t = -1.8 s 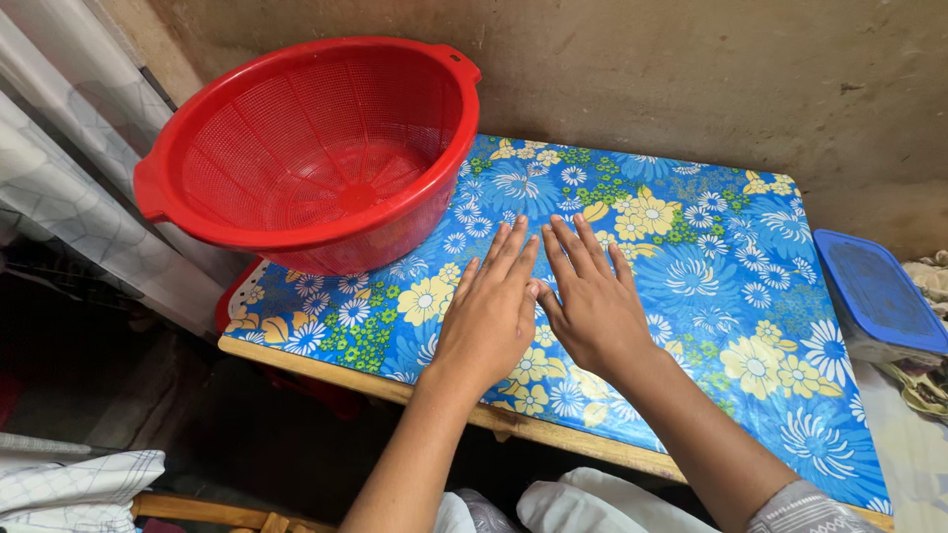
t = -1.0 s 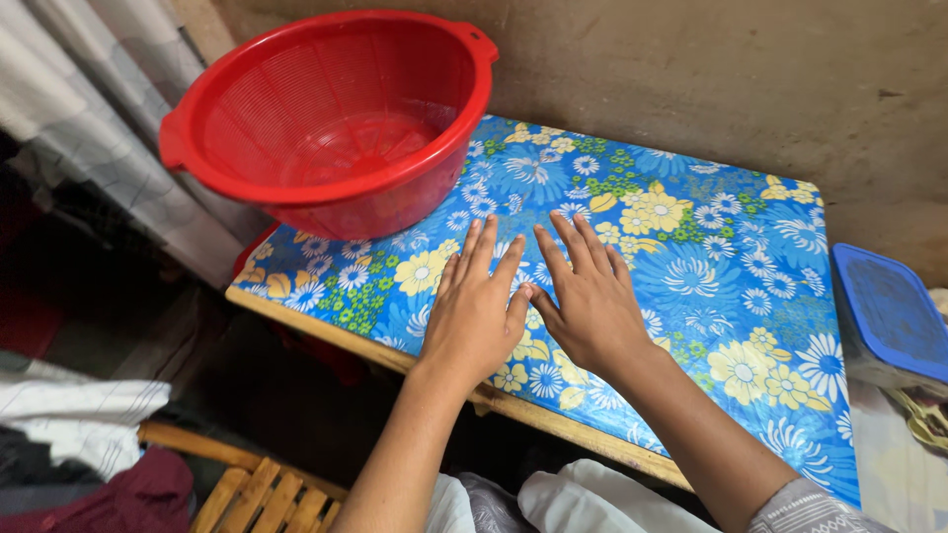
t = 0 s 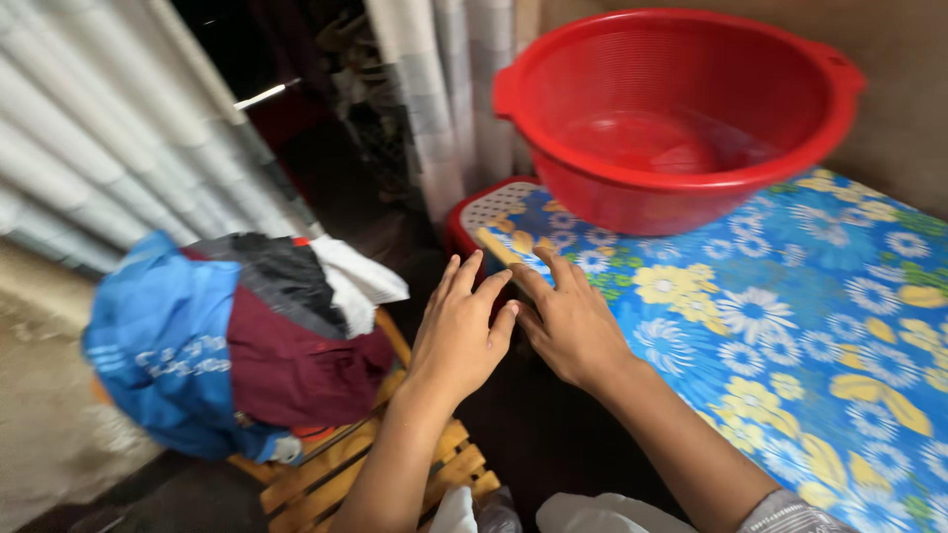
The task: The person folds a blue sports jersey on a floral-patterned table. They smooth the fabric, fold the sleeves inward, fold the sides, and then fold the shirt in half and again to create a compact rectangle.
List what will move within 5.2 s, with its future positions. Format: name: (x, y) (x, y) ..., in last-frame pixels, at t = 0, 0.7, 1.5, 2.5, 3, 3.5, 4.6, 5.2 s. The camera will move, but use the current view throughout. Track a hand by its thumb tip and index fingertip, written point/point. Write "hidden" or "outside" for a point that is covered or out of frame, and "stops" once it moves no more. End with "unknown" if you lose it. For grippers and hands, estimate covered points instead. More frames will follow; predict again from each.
blue sports jersey: (166, 348) (166, 348) (203, 297) (231, 297) (346, 325) (472, 322) outside (865, 455)
left hand: (514, 307)/(504, 270) (283, 288)/(227, 244) (229, 273)/(229, 266) (350, 250)/(291, 216) (478, 288)/(460, 257) (590, 306)/(579, 259) outside outside
right hand: (514, 311)/(515, 263) (296, 285)/(292, 249) (252, 275)/(255, 255) (364, 202)/(364, 188) (592, 216)/(597, 199) (793, 248)/(802, 233) outside outside

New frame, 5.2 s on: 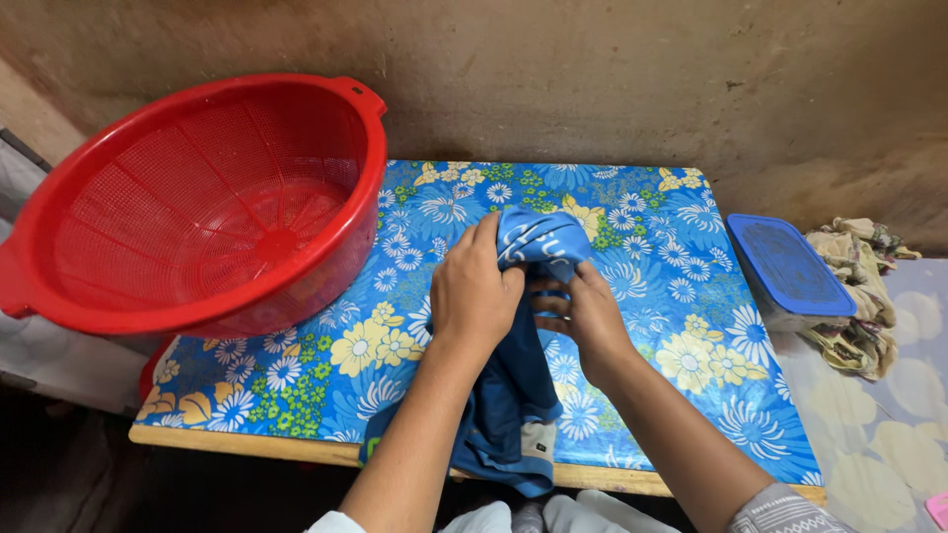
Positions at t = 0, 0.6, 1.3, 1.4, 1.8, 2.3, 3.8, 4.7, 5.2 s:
blue sports jersey: (507, 378) (482, 345) (487, 349) (489, 337) (481, 272) (537, 276) (519, 273) (479, 273) (474, 304)
left hand: (514, 264)/(492, 207) (468, 413)/(417, 373) (443, 361)/(432, 364) (437, 334)/(434, 340) (435, 196)/(441, 202) (463, 138)/(468, 155) (486, 257)/(481, 248) (453, 245)/(441, 229) (478, 235)/(483, 209)
right hand: (563, 269)/(548, 268) (498, 395)/(529, 361) (551, 352)/(549, 354) (554, 327)/(547, 330) (584, 207)/(578, 203) (609, 197)/(606, 190) (638, 232)/(626, 243) (541, 275)/(537, 270) (499, 255)/(543, 196)

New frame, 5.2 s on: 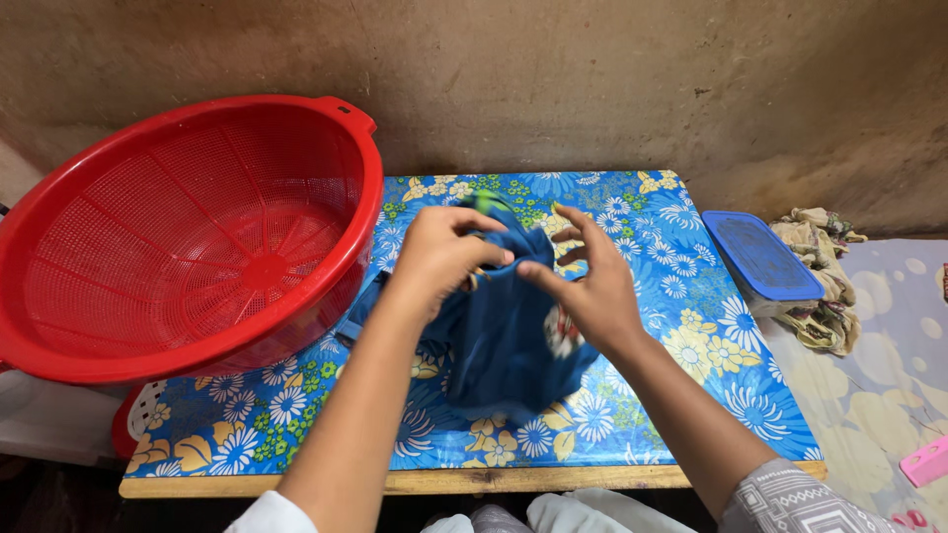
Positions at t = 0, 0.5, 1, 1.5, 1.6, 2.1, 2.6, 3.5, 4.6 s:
blue sports jersey: (501, 323) (524, 330) (498, 282) (489, 283) (489, 287) (509, 296) (497, 289) (506, 296) (532, 410)
left hand: (502, 254)/(500, 228) (559, 296)/(508, 257) (428, 282)/(421, 270) (483, 213)/(466, 208) (485, 206)/(467, 203) (446, 270)/(438, 248) (398, 243)/(389, 241) (405, 268)/(421, 258) (531, 440)/(524, 414)
right hand: (524, 273)/(560, 212) (576, 218)/(569, 212) (681, 173)/(674, 154) (552, 251)/(576, 238) (525, 258)/(542, 229) (599, 211)/(586, 208) (563, 242)/(593, 205) (644, 214)/(627, 218) (666, 484)/(617, 465)

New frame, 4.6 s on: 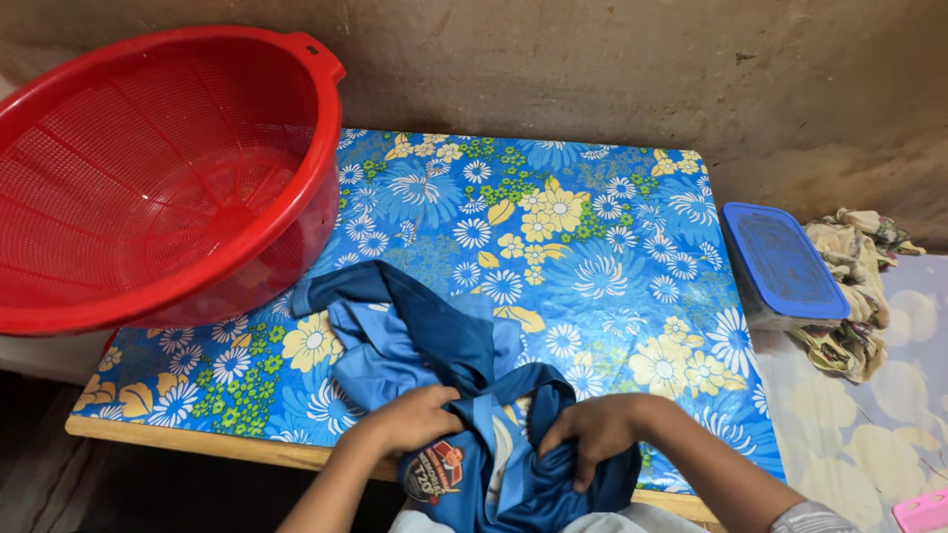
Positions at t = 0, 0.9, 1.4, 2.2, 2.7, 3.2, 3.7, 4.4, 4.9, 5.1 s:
blue sports jersey: (467, 392) (486, 202) (489, 300) (471, 307) (460, 316) (434, 330) (455, 352) (463, 318) (475, 342) (470, 343)
left hand: (460, 422)/(462, 394) (386, 141)/(373, 133) (410, 347)/(382, 337) (330, 292)/(317, 275) (357, 307)/(348, 307) (216, 373)/(189, 403) (371, 305)/(365, 327) (376, 278)/(385, 282) (413, 310)/(372, 286) (409, 298)/(364, 264)
right hand: (583, 490)/(542, 461) (652, 177)/(654, 154) (585, 372)/(591, 371) (690, 278)/(694, 283) (527, 298)/(564, 258) (535, 321)/(560, 311) (564, 338)/(577, 309) (619, 276)/(599, 294) (557, 319)/(607, 310) (551, 307)/(597, 285)

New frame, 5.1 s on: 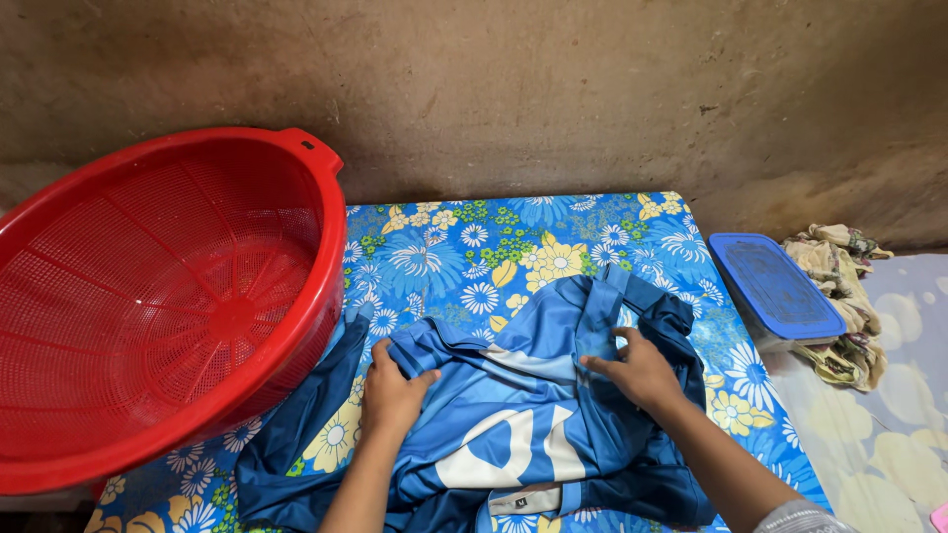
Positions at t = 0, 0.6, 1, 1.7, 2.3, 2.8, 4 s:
blue sports jersey: (507, 412) (498, 414) (532, 401) (532, 386) (534, 397) (531, 371) (508, 330)
left hand: (438, 373)/(385, 342) (418, 350)/(405, 346) (438, 362)/(435, 350) (409, 342)/(406, 325) (404, 370)/(398, 380) (381, 310)/(368, 295) (392, 211)/(389, 200)
right hand: (583, 363)/(622, 332) (587, 336)/(587, 344) (684, 332)/(693, 336) (653, 277)/(648, 285) (666, 293)/(665, 287) (684, 266)/(688, 267) (664, 211)/(664, 213)

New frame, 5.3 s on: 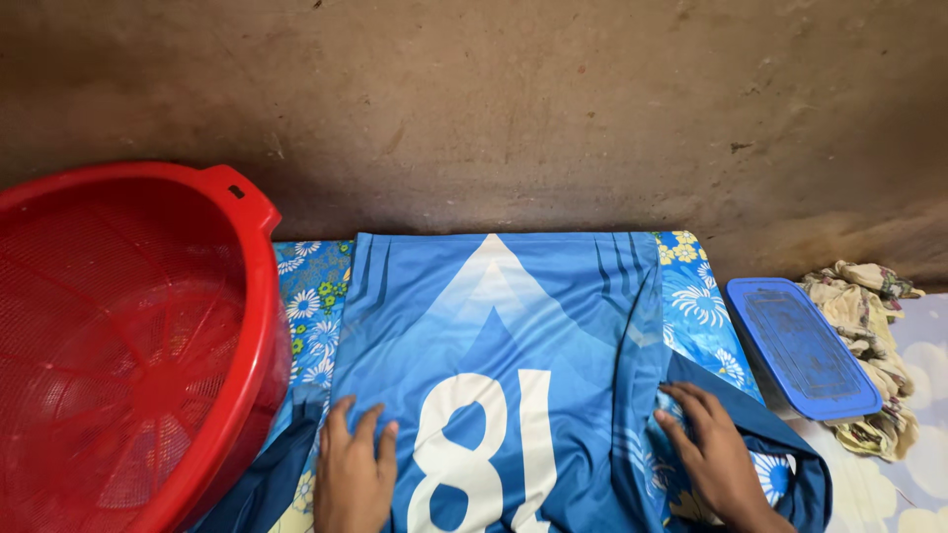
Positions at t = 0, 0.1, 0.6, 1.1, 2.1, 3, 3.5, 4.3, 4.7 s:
blue sports jersey: (489, 415) (493, 418) (514, 452) (529, 479) (526, 484) (508, 425) (516, 485) outside (509, 496)
left hand: (394, 427)/(379, 403) (406, 454)/(389, 425) outside outside outside outside outside outside outside
right hand: (658, 417)/(664, 390) (666, 444)/(669, 415) outside/(727, 507) outside outside outside outside outside (676, 515)/(697, 472)

